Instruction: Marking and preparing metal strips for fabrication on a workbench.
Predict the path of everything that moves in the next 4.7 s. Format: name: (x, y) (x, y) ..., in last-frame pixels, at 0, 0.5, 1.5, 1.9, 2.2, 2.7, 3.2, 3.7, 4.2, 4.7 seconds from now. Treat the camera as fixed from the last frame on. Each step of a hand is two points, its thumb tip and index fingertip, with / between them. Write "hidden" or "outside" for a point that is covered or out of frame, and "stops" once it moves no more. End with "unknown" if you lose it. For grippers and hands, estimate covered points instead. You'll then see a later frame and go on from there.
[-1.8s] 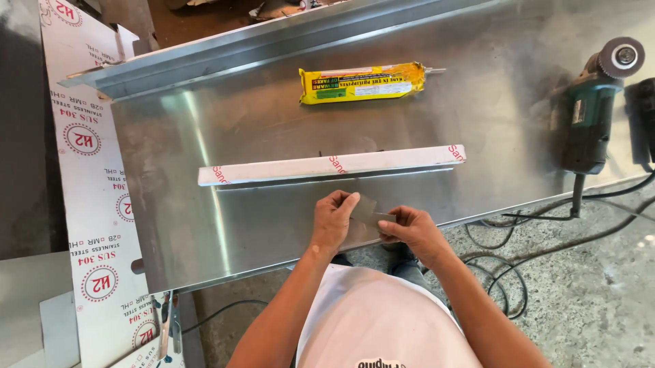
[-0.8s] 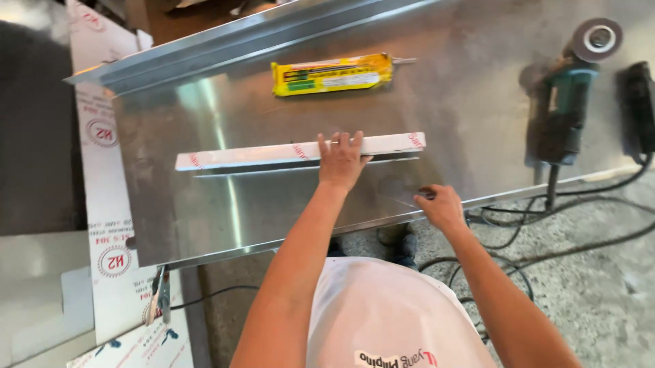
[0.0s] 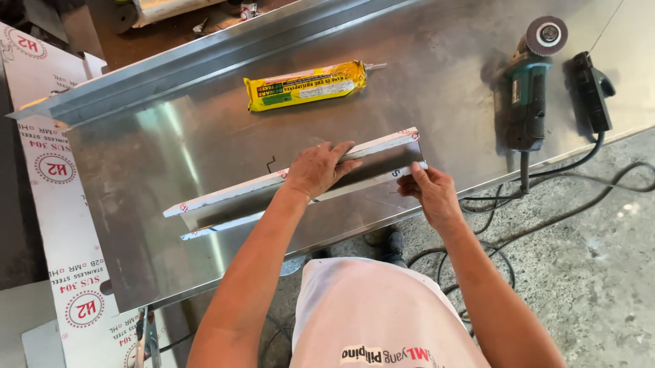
left hand: (356, 163)/(349, 145) (353, 169)/(346, 147) (353, 173)/(326, 163) (354, 168)/(329, 157) (351, 167)/(326, 160) (350, 165)/(329, 157) (347, 164)/(327, 157) (342, 162)/(327, 156) (345, 164)/(327, 154) (353, 161)/(330, 158)
right hand: (416, 164)/(404, 171) (423, 167)/(406, 166) (416, 169)/(407, 157) (417, 168)/(412, 156) (417, 168)/(424, 160) (419, 171)/(426, 166) (417, 172)/(424, 168) (415, 179)/(424, 170) (412, 169)/(418, 165) (423, 163)/(429, 165)

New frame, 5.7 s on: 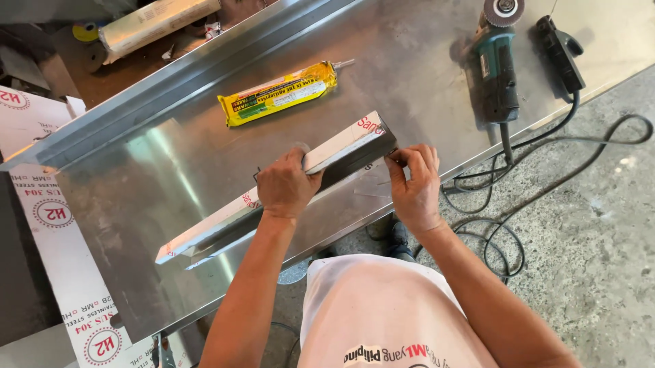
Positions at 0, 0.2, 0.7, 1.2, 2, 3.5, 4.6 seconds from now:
left hand: (321, 163)/(306, 158) (321, 163)/(306, 157) (317, 159)/(306, 157) (319, 164)/(304, 155) (319, 166)/(300, 160) (322, 176)/(302, 169) (327, 179)/(310, 169)

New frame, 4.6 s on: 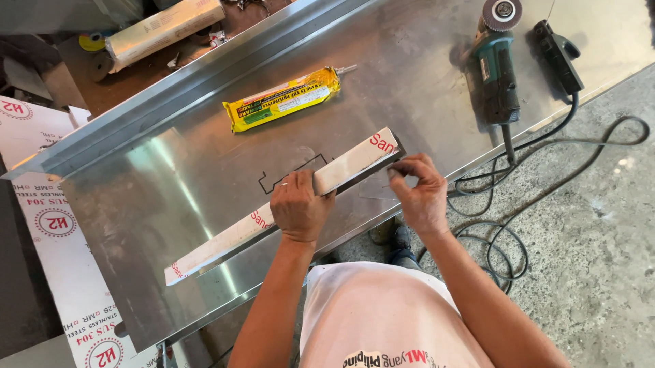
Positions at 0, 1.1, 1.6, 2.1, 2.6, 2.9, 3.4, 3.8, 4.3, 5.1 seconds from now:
steel channel with white protective film: (287, 206) (284, 202) (284, 202) (278, 196) (278, 200) (281, 204) (283, 206) (288, 202) (291, 202) (268, 197)
peeled strip of protective film: hidden (393, 165) (386, 158) (379, 150) (383, 161) (385, 167) (388, 176) (388, 185) (390, 175) (379, 157)
left hand: (329, 185)/(312, 174) (324, 174)/(306, 167) (323, 176)/(306, 169) (305, 168)/(287, 168) (305, 177)/(288, 170) (311, 180)/(294, 172) (316, 182)/(301, 175) (326, 175)/(310, 167) (346, 198)/(333, 139) (348, 184)/(333, 160)
right hand: (391, 173)/(391, 168) (395, 175)/(399, 168) (384, 179)/(386, 173) (388, 155)/(379, 163) (381, 156)/(372, 153) (383, 157)/(379, 163) (392, 176)/(382, 175) (389, 184)/(380, 179) (394, 187)/(384, 184) (386, 163)/(374, 161)

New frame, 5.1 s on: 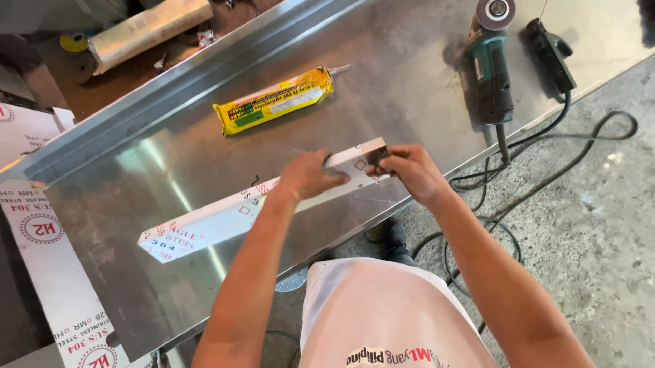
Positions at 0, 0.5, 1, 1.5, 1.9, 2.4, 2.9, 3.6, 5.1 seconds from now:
steel channel with white protective film: (266, 201) (254, 204) (262, 205) (253, 197) (259, 202) (270, 210) (270, 210) (239, 199) (253, 188)
peeled strip of protective film: (377, 157) (370, 178) (369, 171) (388, 194) (377, 204) (374, 220) (306, 268) hidden hidden
left hand: (346, 185)/(329, 161) (348, 194)/(331, 151) (348, 191)/(329, 150) (343, 181)/(332, 149) (349, 191)/(334, 149) (359, 208)/(368, 206) (276, 259)/(298, 260) (268, 205)/(253, 188) (352, 160)/(334, 150)
right hand: (384, 163)/(371, 161) (379, 187)/(375, 191) (385, 183)/(377, 188) (395, 187)/(399, 190) (388, 181)/(384, 183) (387, 215)/(374, 213) (342, 267)/(316, 248) (335, 151)/(334, 144) (370, 153)/(368, 155)

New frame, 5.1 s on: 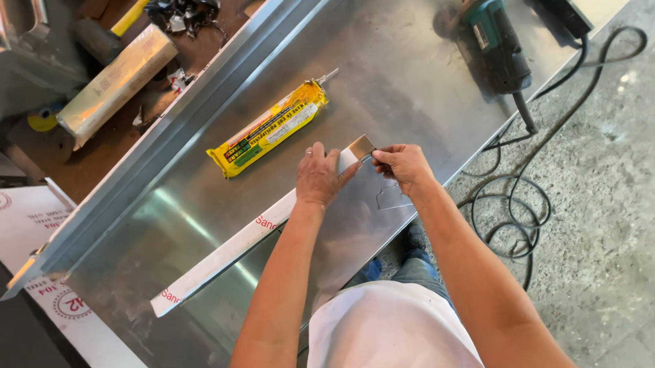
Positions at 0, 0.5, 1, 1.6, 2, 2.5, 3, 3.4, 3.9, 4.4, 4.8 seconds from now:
steel channel with white protective film: (266, 225) (265, 221) (265, 219) (271, 210) (285, 220) (284, 217) (268, 242) (278, 232) (269, 235) (263, 240) (264, 243)
peeled strip of protective film: hidden hidden hidden hidden hidden hidden hidden hidden (345, 179) (329, 181) (272, 211)
left hand: (359, 166)/(337, 158) (358, 164)/(332, 160) (357, 166)/(333, 157) (334, 176)/(315, 166) (309, 185)/(309, 187) (305, 184)/(304, 186) (347, 207)/(364, 214) (335, 189)/(324, 179) (346, 181)/(336, 177) (322, 183)/(322, 184) (272, 212)/(272, 208)
right hand: (375, 152)/(374, 154) (383, 156)/(381, 160) (377, 150)/(377, 154) (380, 142)/(381, 144) (381, 141)/(382, 142) (381, 128)/(382, 129) (364, 225)/(358, 216) (359, 178)/(356, 170) (353, 179)/(355, 175) (351, 164)/(349, 163) (338, 185)/(334, 176)

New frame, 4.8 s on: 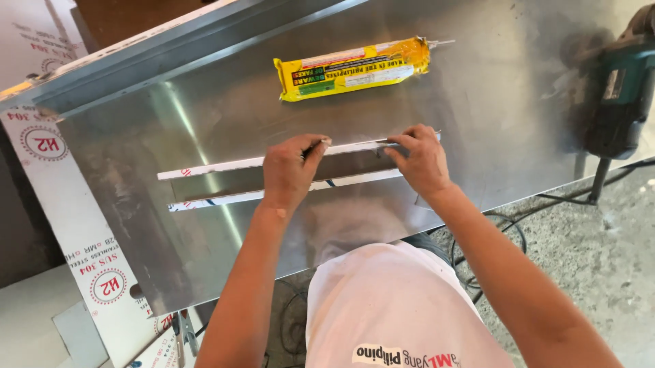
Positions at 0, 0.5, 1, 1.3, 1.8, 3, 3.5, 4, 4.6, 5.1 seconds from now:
steel channel with white protective film: (302, 171) (299, 171) (297, 171) (296, 171) (304, 168) (304, 168) (304, 168) (304, 168) (304, 168) (283, 164)
small steel plate: (423, 200) (423, 200) (423, 200) (423, 200) (423, 200) (423, 200) (423, 200) (433, 193) (444, 185) (423, 184)
peeled strip of protective film: (327, 142) (349, 169) (350, 170) (349, 167) (342, 159) (349, 153) (312, 189) (342, 164) (304, 52) hidden
left hand: (328, 143)/(327, 140) (345, 170)/(341, 166) (345, 170)/(343, 165) (346, 170)/(342, 166) (344, 162)/(337, 165) (346, 145)/(342, 138) (311, 173)/(305, 192) (351, 145)/(363, 154) (328, 50)/(308, 39) (261, 158)/(261, 140)
right hand: (391, 147)/(392, 137) (383, 144)/(384, 138) (377, 147)/(380, 143) (352, 163)/(356, 158) (338, 186)/(344, 180) (348, 133)/(348, 134) (393, 162)/(394, 160) (397, 187)/(395, 171) (436, 195)/(449, 170) (429, 196)/(440, 180)

